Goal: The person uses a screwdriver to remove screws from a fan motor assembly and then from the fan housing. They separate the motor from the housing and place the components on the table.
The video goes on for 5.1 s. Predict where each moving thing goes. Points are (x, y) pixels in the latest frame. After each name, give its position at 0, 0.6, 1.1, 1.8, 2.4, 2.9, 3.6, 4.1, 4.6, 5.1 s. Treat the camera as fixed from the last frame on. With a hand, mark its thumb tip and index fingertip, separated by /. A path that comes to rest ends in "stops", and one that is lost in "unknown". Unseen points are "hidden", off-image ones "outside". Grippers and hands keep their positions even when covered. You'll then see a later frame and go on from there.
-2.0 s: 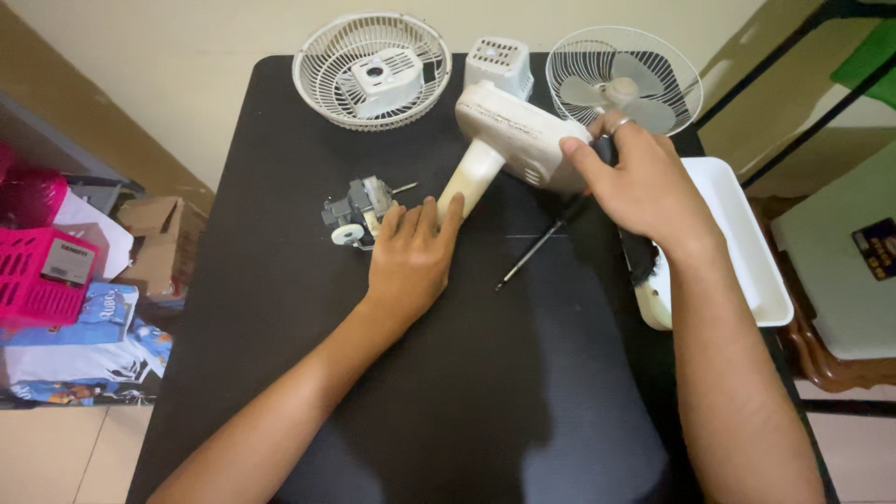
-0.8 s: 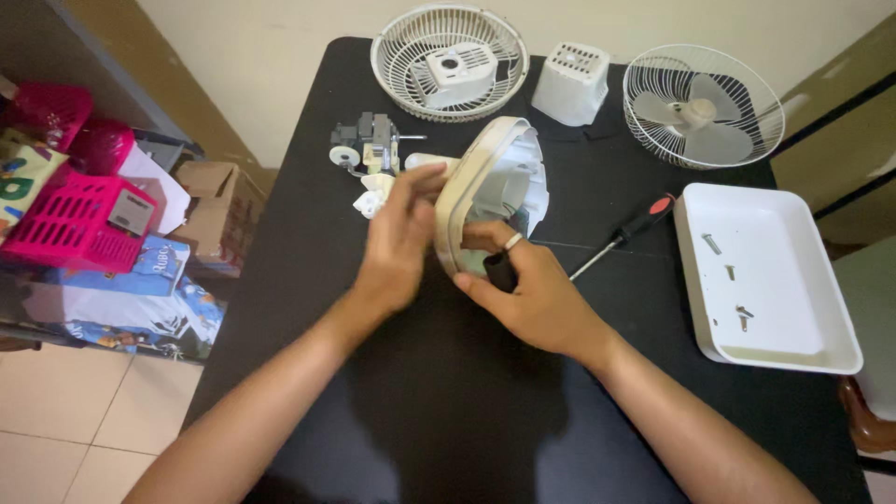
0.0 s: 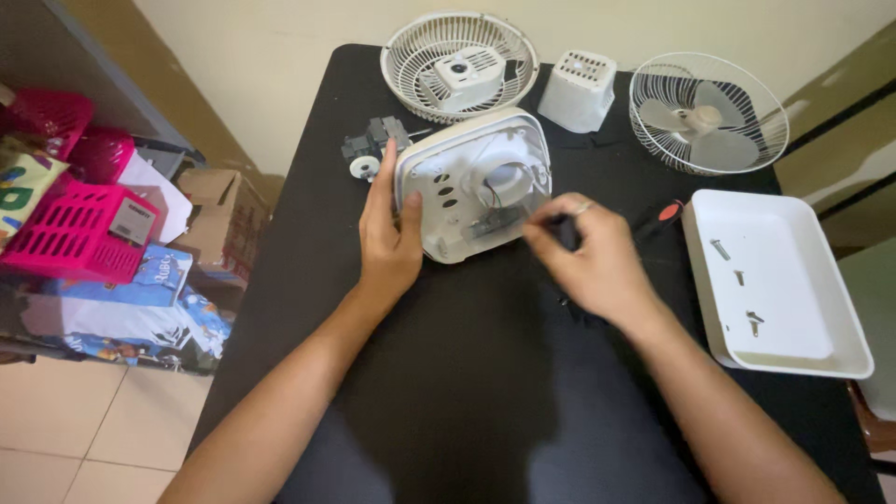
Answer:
white plastic fan base housing: (473, 185) (480, 183) (481, 185) (486, 184) (485, 184) (490, 178) (503, 171) (500, 165) (540, 193) (552, 199)
black cleaning brush: (564, 238) (552, 228) (543, 220) (544, 221) (576, 206) (659, 149) (589, 193) (579, 191) (593, 172) (575, 204)
dark push-button switch assembly: (494, 221) (492, 223) (510, 204) (518, 191) (519, 193) (521, 188) (599, 166) stops
left hand: (415, 191)/(389, 142) (425, 198)/(403, 149) (428, 201)/(403, 153) (475, 235)/(498, 200) (477, 242)/(500, 205) (481, 203)/(500, 163) (480, 150)/(507, 109) (447, 129)/(459, 103) (483, 220)/(458, 160) (495, 224)/(478, 161)
right hand: (533, 231)/(536, 221) (490, 240)/(493, 201) (512, 217)/(527, 192) (528, 217)/(539, 197) (551, 198)/(562, 199) (635, 141)/(645, 146) (583, 210)/(594, 187) (564, 205)/(580, 171) (596, 186)/(607, 159) (556, 222)/(575, 193)

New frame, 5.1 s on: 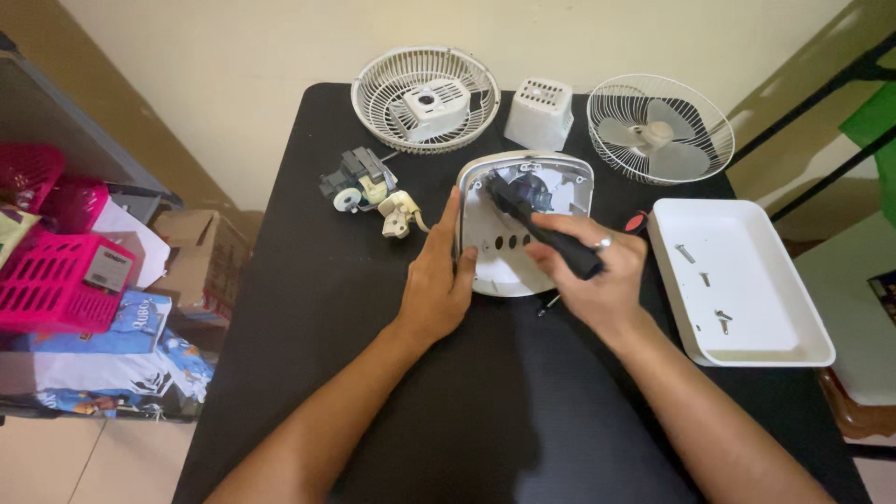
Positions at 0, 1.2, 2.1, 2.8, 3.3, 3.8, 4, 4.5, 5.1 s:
black cleaning brush: (542, 227) (504, 235) (518, 224) (516, 231) (534, 227) (534, 228) (541, 226) (537, 229) (536, 242)
left hand: (470, 249)/(449, 191) (481, 261)/(456, 193) stops
right hand: (526, 245)/(541, 217) (476, 262)/(510, 216) (492, 239)/(522, 208) (499, 243)/(515, 216) (518, 234)/(534, 213) (520, 233)/(535, 211) (547, 232)/(549, 221) (544, 242)/(546, 228) (542, 250)/(540, 241)

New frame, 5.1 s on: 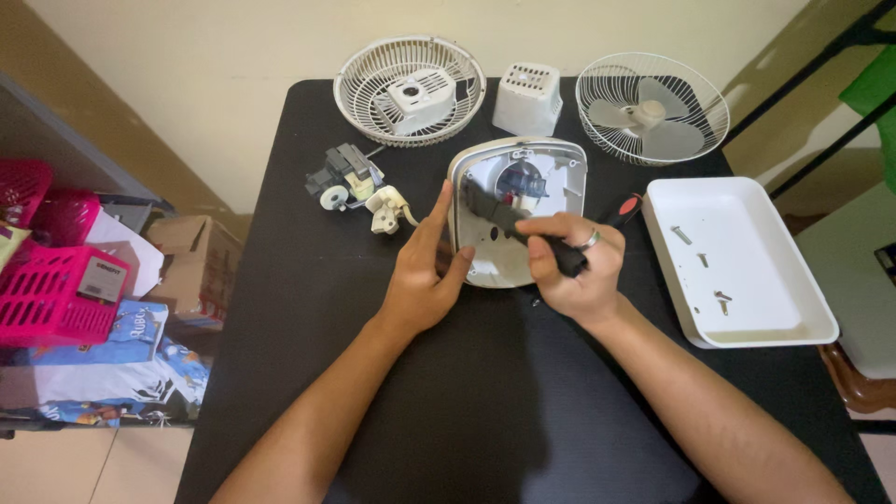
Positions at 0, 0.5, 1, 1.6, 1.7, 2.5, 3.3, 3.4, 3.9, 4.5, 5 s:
black cleaning brush: (522, 228) (538, 224) (511, 211) (508, 227) (508, 220) (508, 222) (502, 224) (502, 221) (504, 228) (506, 224) (508, 238)
right hand: (528, 235)/(526, 226) (547, 222)/(546, 217) (497, 230)/(516, 202) (505, 238)/(510, 221) (509, 236)/(514, 217) (512, 234)/(511, 214) (498, 247)/(506, 220) (498, 246)/(506, 217) (501, 252)/(509, 225) (505, 245)/(510, 223) (506, 252)/(506, 233)

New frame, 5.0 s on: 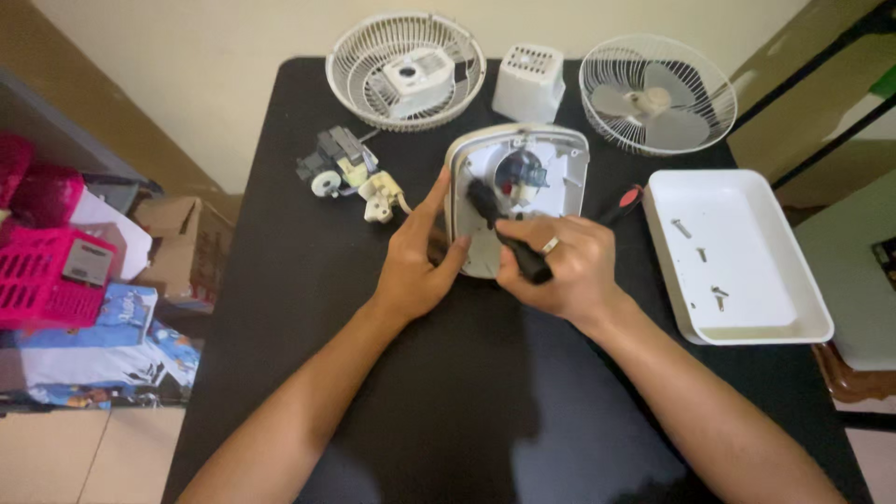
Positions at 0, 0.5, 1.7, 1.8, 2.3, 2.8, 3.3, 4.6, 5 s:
black cleaning brush: (505, 230) (503, 219) (505, 206) (515, 207) (507, 219) (504, 215) (500, 208) (481, 210) (485, 223)
left hand: (466, 241)/(443, 171) (467, 243)/(444, 173) (468, 242)/(443, 174) (468, 244)/(444, 174) (465, 242)/(439, 174) (469, 244)/(441, 175) (468, 242)/(442, 174) (447, 227)/(425, 171) (451, 224)/(429, 173)
right hand: (504, 244)/(503, 224) (496, 239)/(503, 212) (498, 207)/(500, 202) (504, 210)/(508, 201) (501, 230)/(502, 220) (480, 244)/(498, 219) (479, 231)/(497, 199) (482, 241)/(482, 206) (486, 247)/(481, 218)

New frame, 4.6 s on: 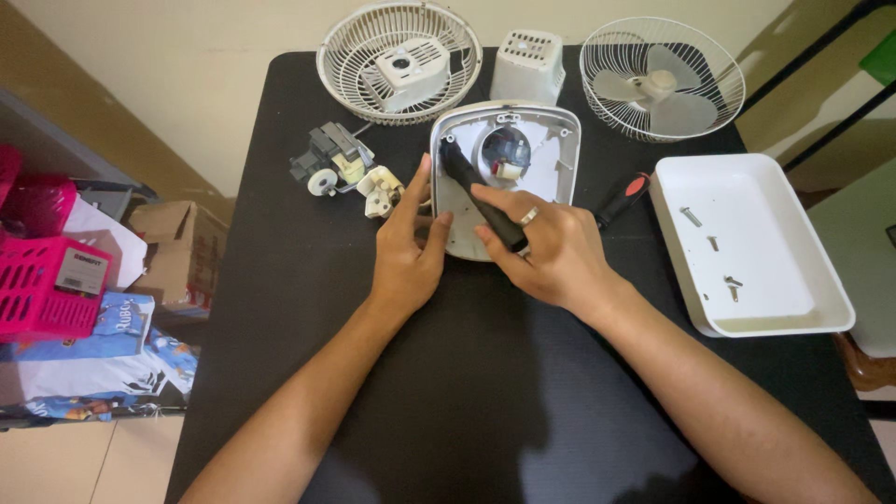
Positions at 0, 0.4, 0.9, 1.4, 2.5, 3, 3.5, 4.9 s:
black cleaning brush: (482, 197) (486, 211) (493, 205) (491, 205) (487, 200) (493, 208) (500, 209) (490, 194)

